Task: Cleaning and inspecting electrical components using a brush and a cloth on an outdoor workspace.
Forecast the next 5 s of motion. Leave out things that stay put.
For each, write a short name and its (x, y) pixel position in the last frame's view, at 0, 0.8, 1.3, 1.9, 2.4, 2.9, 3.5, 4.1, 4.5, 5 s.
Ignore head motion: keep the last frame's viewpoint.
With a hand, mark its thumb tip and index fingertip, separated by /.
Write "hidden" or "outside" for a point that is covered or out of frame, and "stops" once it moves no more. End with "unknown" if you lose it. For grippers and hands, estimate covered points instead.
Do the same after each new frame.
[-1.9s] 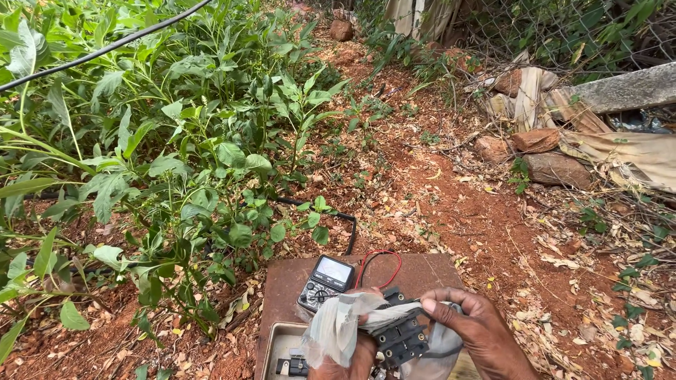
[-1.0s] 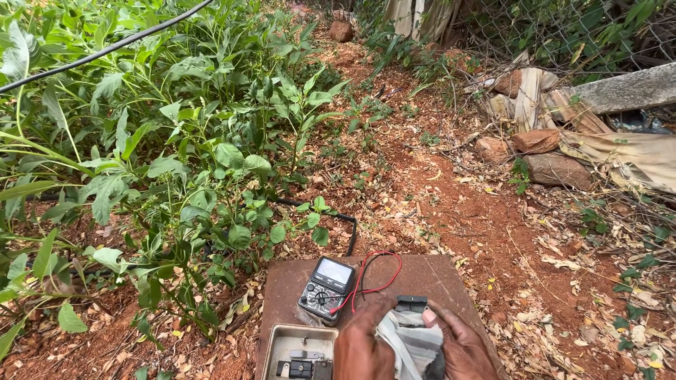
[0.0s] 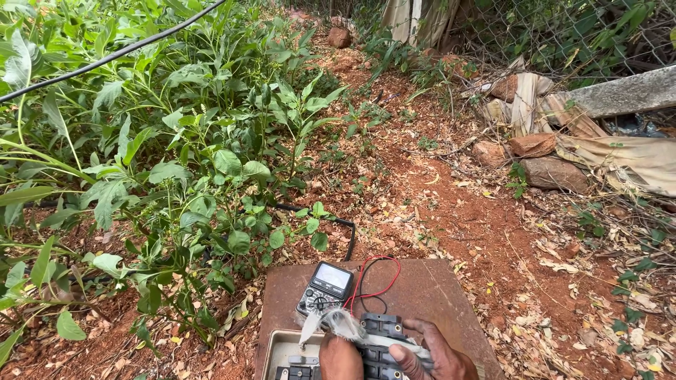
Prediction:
black ribbed contactor block: (382, 347) (350, 329) (333, 320) (359, 312) (363, 306) (370, 290) (380, 297) (371, 306) (375, 311) (376, 308)
grey-white cloth: (349, 328) (364, 318) (458, 306) (406, 305) (374, 308) (393, 343) (389, 329) (406, 314) (407, 318) (401, 308)
left hand: (350, 340)/(355, 325) (318, 306)/(332, 301) (305, 307)/(322, 296) (340, 308)/(340, 302) (359, 322)/(346, 299) (371, 326)/(353, 290) (360, 310)/(360, 290) (345, 310)/(355, 289) (347, 318)/(354, 295) (349, 319)/(354, 298)
right hand: (393, 346)/(410, 318) (430, 325)/(451, 333) (493, 298)/(500, 315) (392, 307)/(398, 316) (386, 324)/(393, 318) (376, 307)/(391, 309) (418, 283)/(416, 278) (451, 320)/(438, 322) (435, 314)/(438, 327) (476, 288)/(479, 298)

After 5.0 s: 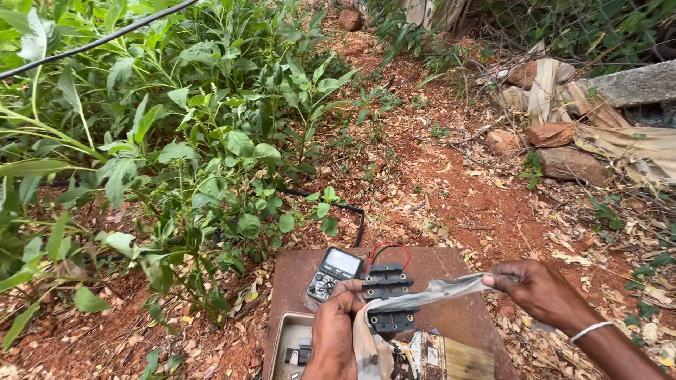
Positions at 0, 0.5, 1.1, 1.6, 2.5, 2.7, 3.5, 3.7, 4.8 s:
black ribbed contactor block: (388, 299) (351, 278) (356, 286) (358, 288) (375, 289) (374, 283) (378, 277) (377, 276) (378, 283)
grey-white cloth: (412, 300) (404, 281) (400, 291) (464, 264) (392, 296) (393, 297) (408, 316) (411, 308) (442, 294)
left hand: (360, 309)/(365, 288) (331, 293)/(335, 274) (345, 285)/(332, 273) (345, 281)/(335, 274) (374, 304)/(371, 264) (388, 309)/(385, 266) (373, 308)/(374, 289) (367, 306)/(376, 290) (364, 307)/(363, 262)
right hand: (489, 282)/(491, 292) (537, 272)/(542, 284) (390, 286)/(395, 268) (484, 236)/(490, 255) (405, 298)/(388, 277) (397, 296)/(393, 276) (425, 314)/(413, 290) (445, 303)/(430, 295) (453, 278)/(449, 275)

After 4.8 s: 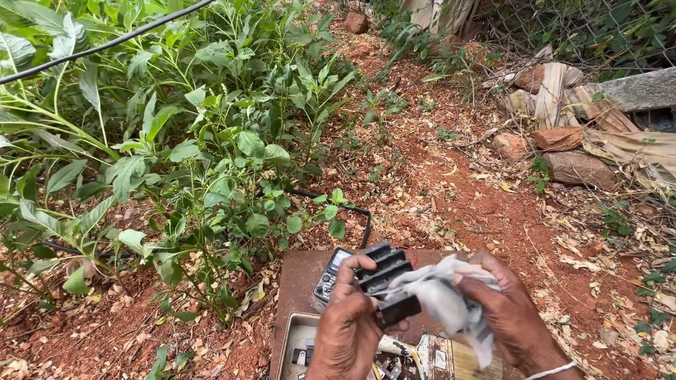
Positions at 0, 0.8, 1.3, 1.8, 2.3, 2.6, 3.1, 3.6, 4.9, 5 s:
black ribbed contactor block: (387, 283) (392, 283) (394, 280) (394, 287) (388, 302) (381, 304) (372, 309) (387, 322) (384, 316) (387, 322)
grey-white cloth: (449, 296) (432, 290) (419, 292) (422, 299) (409, 324) (459, 302) (390, 325) (415, 311) (406, 329) (406, 344)
left hand: (372, 306)/(372, 262) (378, 295)/(383, 251) (379, 288)/(392, 260) (372, 287)/(393, 265) (385, 288)/(382, 272) (354, 278)/(375, 275) (355, 287)/(376, 282) (368, 301)/(394, 288) (373, 311)/(386, 264) (375, 312)/(389, 264)
right hand: (460, 280)/(456, 277) (423, 305)/(417, 285) (407, 340)/(400, 313) (390, 343)/(386, 333) (416, 290)/(408, 286) (469, 276)/(466, 266) (390, 323)/(388, 297) (399, 288)/(421, 288) (422, 335)/(409, 310) (430, 348)/(409, 332)

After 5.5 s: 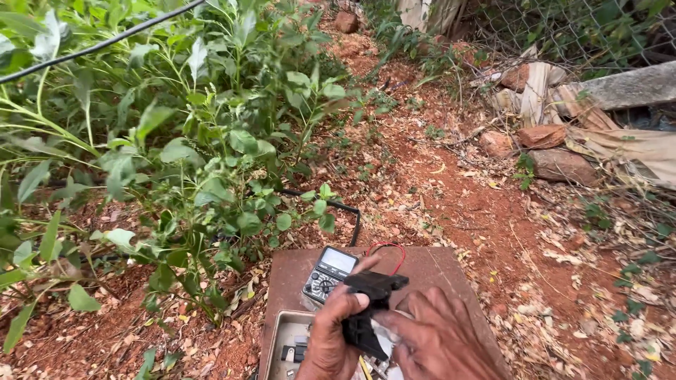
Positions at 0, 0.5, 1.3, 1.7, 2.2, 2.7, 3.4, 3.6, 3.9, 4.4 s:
black ribbed contactor block: (370, 310) (373, 318) (358, 310) (351, 305) (340, 306) (343, 304) (359, 315) (348, 303) (362, 311) (363, 310)
grey-white cloth: (389, 332) (393, 334) (373, 307) (370, 302) (360, 302) (355, 299) (362, 294) (367, 301) (381, 304) (385, 307)
green and yellow screwdriver: hidden hidden (363, 369) (386, 368) (485, 302) (405, 292) (405, 279) (436, 286) (439, 277) (448, 281)
left hand: (356, 301)/(373, 258) (362, 307)/(378, 267) (357, 302)/(355, 284) (350, 294)/(354, 283) (339, 296)/(339, 284) (338, 286)/(343, 280) (341, 286)/(351, 279) (340, 283)/(340, 267) (359, 293)/(357, 277) (364, 301)/(359, 284)
right hand: (399, 351)/(381, 317) (398, 342)/(387, 305) (398, 375)/(395, 369) (398, 372)/(403, 359) (513, 306)/(515, 302) (412, 288)/(435, 273) (400, 268)/(399, 290) (444, 243)/(441, 292) (423, 257)/(423, 292) (437, 255)/(435, 290)

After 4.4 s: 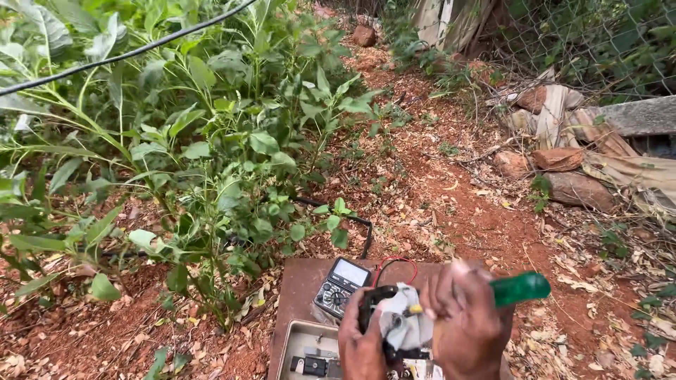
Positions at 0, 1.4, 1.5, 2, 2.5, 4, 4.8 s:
black ribbed contactor block: (382, 320) (377, 305) (374, 308) (363, 302) (351, 344) (306, 355) (306, 355)
grey-white cloth: (405, 319) (413, 346) (425, 345) (409, 379) outside hidden (398, 358)
green and yellow screwdriver: (477, 297) (502, 326) (513, 321) (438, 348) outside hidden (351, 358)
wide paintbrush: (437, 365) (437, 365) (437, 365) (437, 365) (437, 365) (437, 365) (430, 315)
left hand: (383, 311)/(379, 293) (383, 309)/(354, 279) (389, 303)/(358, 277) (374, 309)/(356, 289) (341, 361)/(333, 310) (382, 373)/(385, 346) outside
right hand: (466, 270)/(462, 305) (498, 296)/(502, 328) (523, 285)/(517, 318) (413, 327)/(412, 328) outside/(407, 368) unknown

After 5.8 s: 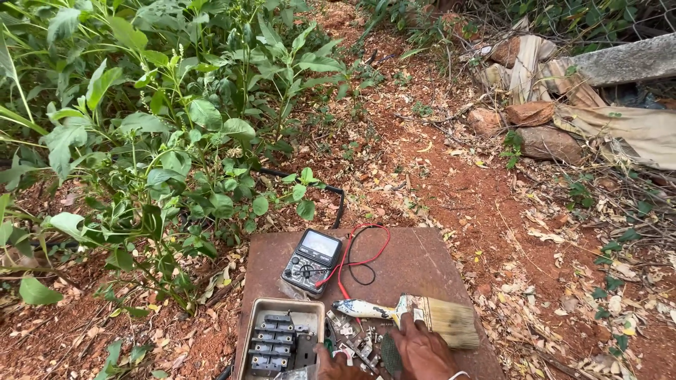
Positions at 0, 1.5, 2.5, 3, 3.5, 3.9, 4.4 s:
dark abrasive disc: (393, 355) (351, 326) (361, 324) (346, 320) (349, 318) (347, 314) (347, 320)
small metal contact plate: hidden (393, 327) (378, 291) hidden hidden hidden hidden
left hand: outside/(360, 374) (347, 317)/(349, 306) (347, 298)/(357, 287) (324, 282)/(359, 268) (331, 281)/(358, 258) (330, 284)/(353, 259) (330, 290)/(348, 264)
right hand: (407, 375)/(394, 333) (405, 325)/(381, 318) (372, 296)/(377, 293) (351, 312)/(360, 296) (349, 306)/(360, 298) (354, 288)/(366, 287) (353, 285)/(363, 286)

